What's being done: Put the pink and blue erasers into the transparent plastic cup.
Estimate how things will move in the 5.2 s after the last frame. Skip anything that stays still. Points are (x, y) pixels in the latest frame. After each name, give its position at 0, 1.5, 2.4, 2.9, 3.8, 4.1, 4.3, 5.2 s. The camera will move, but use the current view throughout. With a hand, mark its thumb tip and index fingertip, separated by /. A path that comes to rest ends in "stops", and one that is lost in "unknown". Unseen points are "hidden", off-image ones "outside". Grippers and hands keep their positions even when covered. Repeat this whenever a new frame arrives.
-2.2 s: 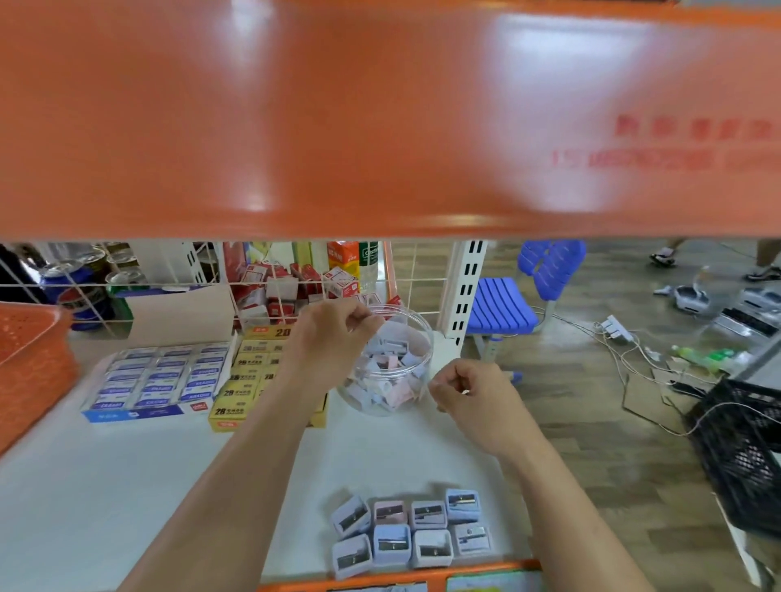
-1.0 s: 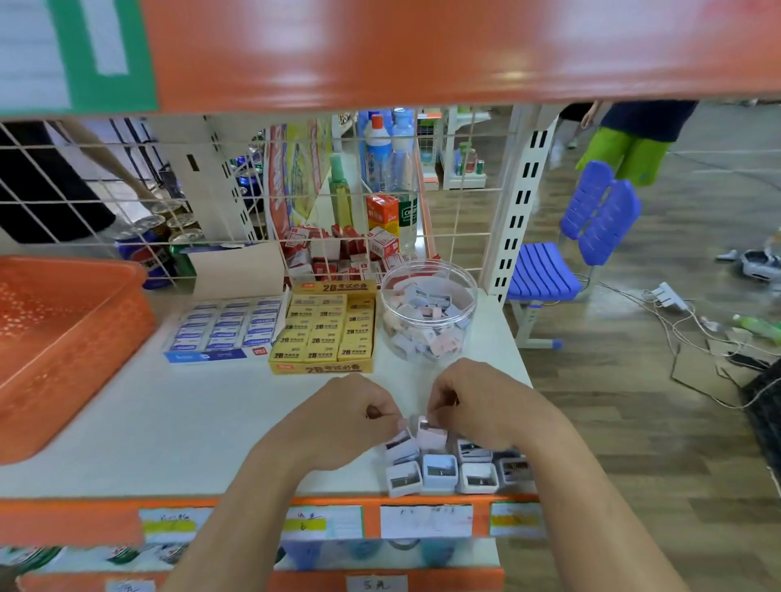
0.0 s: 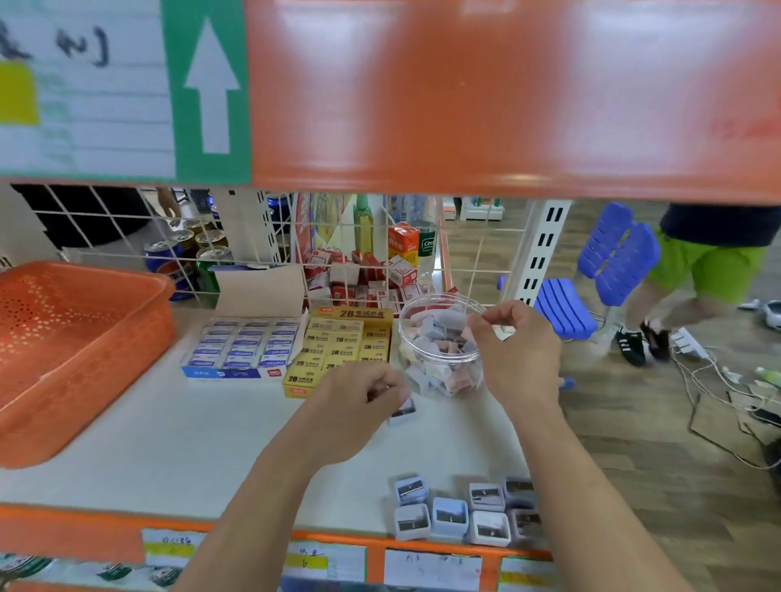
pale lilac pencil sharpener: (486, 496) (486, 496) (486, 496) (486, 496) (471, 436) (470, 361) hidden hidden
left hand: (406, 383)/(402, 401) (424, 339)/(425, 345) (409, 462)/(407, 466) (412, 452)/(412, 465) (430, 314)/(429, 315) (416, 318)/(418, 315) (410, 333)/(413, 339) (476, 506)/(463, 489)
right hand: (477, 312)/(481, 317) (447, 403)/(479, 426) (435, 459)/(444, 477) (446, 468)/(457, 479) (471, 420)/(469, 439) (474, 344)/(474, 350) (463, 314)/(467, 311) (460, 415)/(474, 431)

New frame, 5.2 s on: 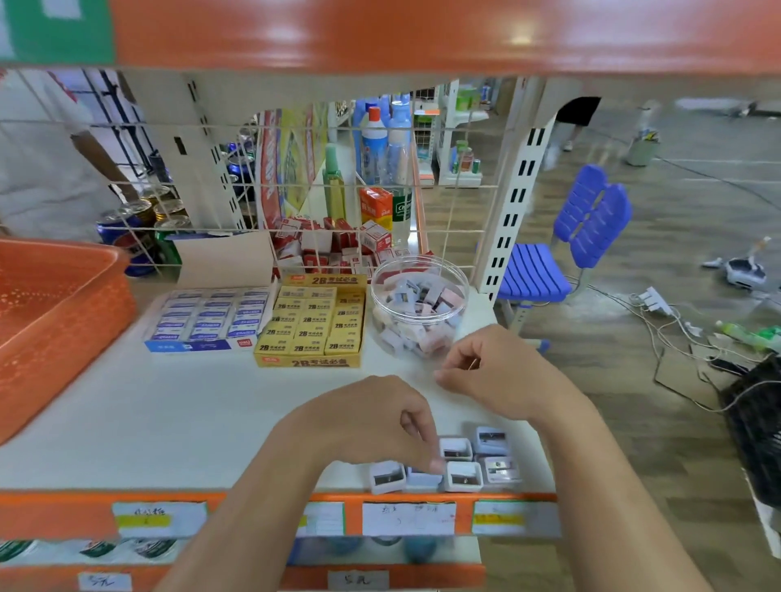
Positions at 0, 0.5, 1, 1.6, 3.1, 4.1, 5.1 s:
blue pencil sharpener: (491, 439) (491, 439) (474, 422) (504, 341) hidden hidden hidden
blue pencil sharpener: (423, 476) (424, 427) (420, 343) (409, 296) hidden hidden hidden
pale lilac pencil sharpener: (387, 477) (387, 477) (387, 477) (387, 477) (391, 476) (392, 280) hidden
white pencil sharpener: (455, 449) (455, 449) (455, 449) (455, 449) (455, 449) (454, 348) hidden
left hand: (451, 461)/(439, 446) (439, 435)/(427, 426) (424, 337)/(419, 334) (430, 291)/(423, 286) (419, 467)/(409, 459) (405, 267)/(394, 268) (407, 342)/(397, 352)
right hand: (435, 377)/(448, 391) (464, 431)/(464, 440) (451, 404)/(457, 415) (476, 332)/(474, 340) (448, 429)/(443, 430) (450, 333)/(463, 347) (444, 263)/(441, 273)

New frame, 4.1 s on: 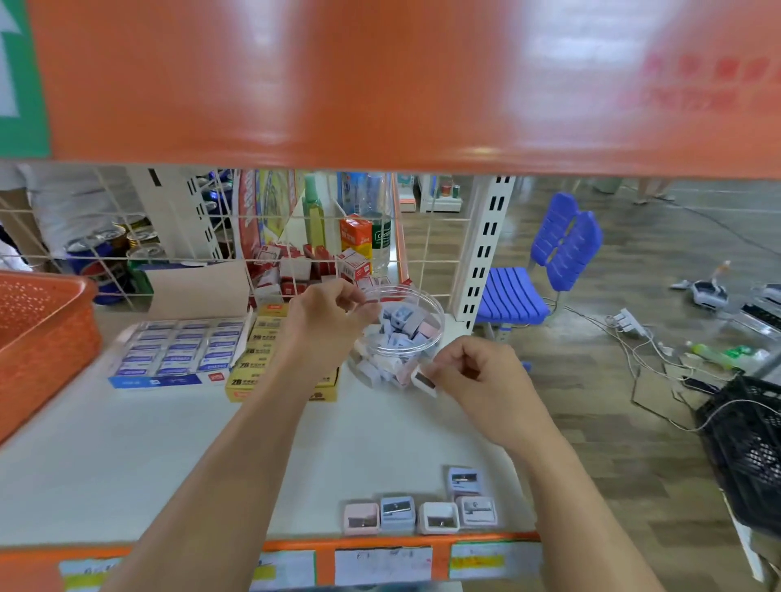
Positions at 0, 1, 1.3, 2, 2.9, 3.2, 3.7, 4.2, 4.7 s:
blue pencil sharpener: (397, 510) (397, 510) (397, 510) (394, 482) (396, 491) (381, 451) (386, 291) hidden hidden
blue pencil sharpener: (463, 480) (463, 480) (463, 480) (460, 473) (423, 343) hidden hidden hidden hidden
left hand: (378, 297)/(367, 298) (380, 373)/(370, 383) (432, 457)/(421, 449) (400, 452)/(404, 467) (406, 470)/(398, 480) (387, 435)/(380, 445) (392, 282)/(386, 292) (388, 295)/(391, 301) (438, 466)/(426, 467)
right hand: (423, 363)/(436, 377) (417, 292)/(414, 302) (446, 339)/(450, 348) (428, 441)/(458, 458) (430, 328)/(428, 333) (410, 294)/(410, 303) (450, 310)/(446, 314) (438, 361)/(454, 378) (429, 434)/(450, 453)

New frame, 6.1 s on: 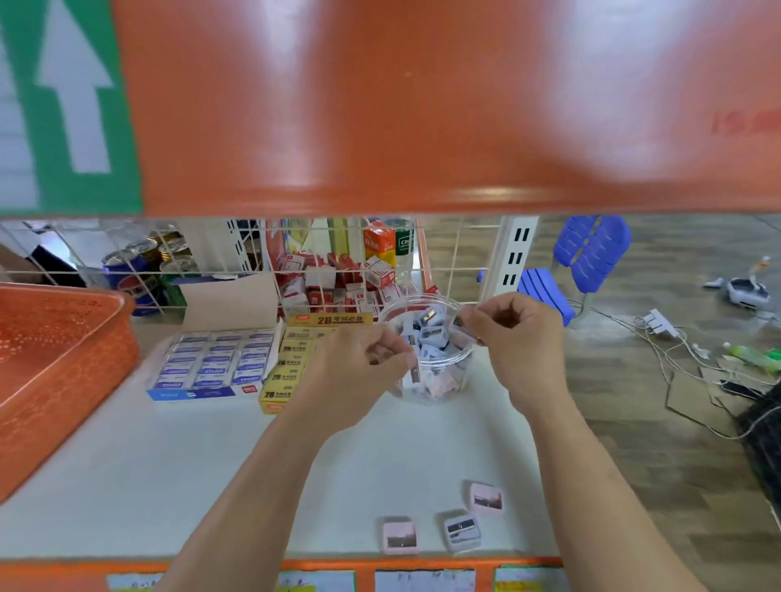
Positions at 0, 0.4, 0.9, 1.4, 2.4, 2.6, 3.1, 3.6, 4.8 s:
white pencil sharpener: (414, 370) (403, 329) hidden hidden hidden hidden hidden hidden hidden
pink pencil sharpener: (399, 537) (399, 537) (399, 537) (399, 537) (402, 439) (388, 420) (377, 320) (411, 325) (411, 325)
pink pencil sharpener: (486, 498) (486, 498) (486, 498) (486, 498) (451, 432) (437, 365) (416, 326) hidden hidden
pale lilac pencil sharpener: (461, 532) (461, 532) (461, 532) (461, 532) (461, 532) (461, 532) (461, 532) (461, 532) (434, 375)
left hand: (414, 352)/(413, 358) (406, 315)/(402, 321) (422, 339)/(421, 347) (433, 500)/(422, 493) (409, 423)/(406, 434) (392, 404)/(393, 412) (386, 312)/(382, 326) (404, 299)/(405, 298) (393, 384)/(394, 395)
right hand: (461, 306)/(475, 317) (465, 292)/(465, 301) (459, 363)/(482, 380) (465, 487)/(478, 495) (445, 405)/(449, 417) (439, 345)/(440, 354) (432, 309)/(435, 321) (469, 345)/(484, 365) (437, 372)/(438, 383)

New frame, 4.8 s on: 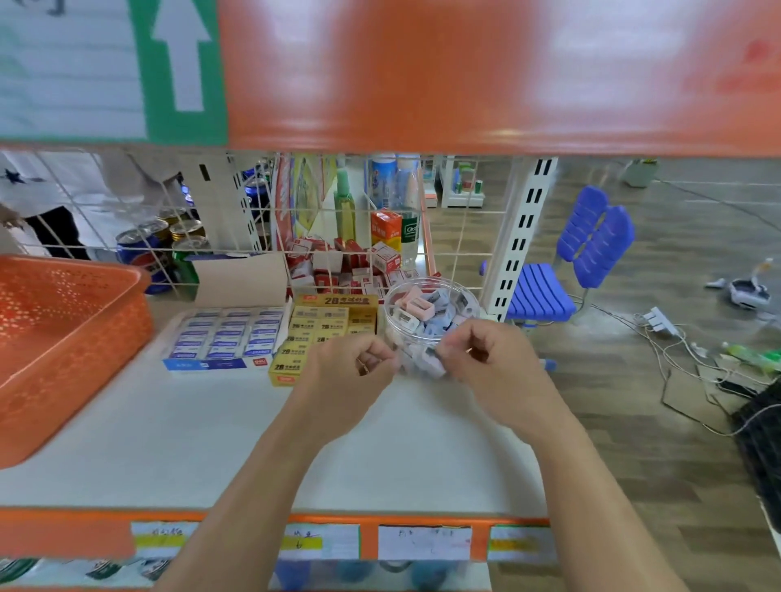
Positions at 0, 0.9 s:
left hand: (397, 359)/(398, 369) (414, 344)/(414, 311)
right hand: (440, 349)/(440, 358) (454, 331)/(447, 316)

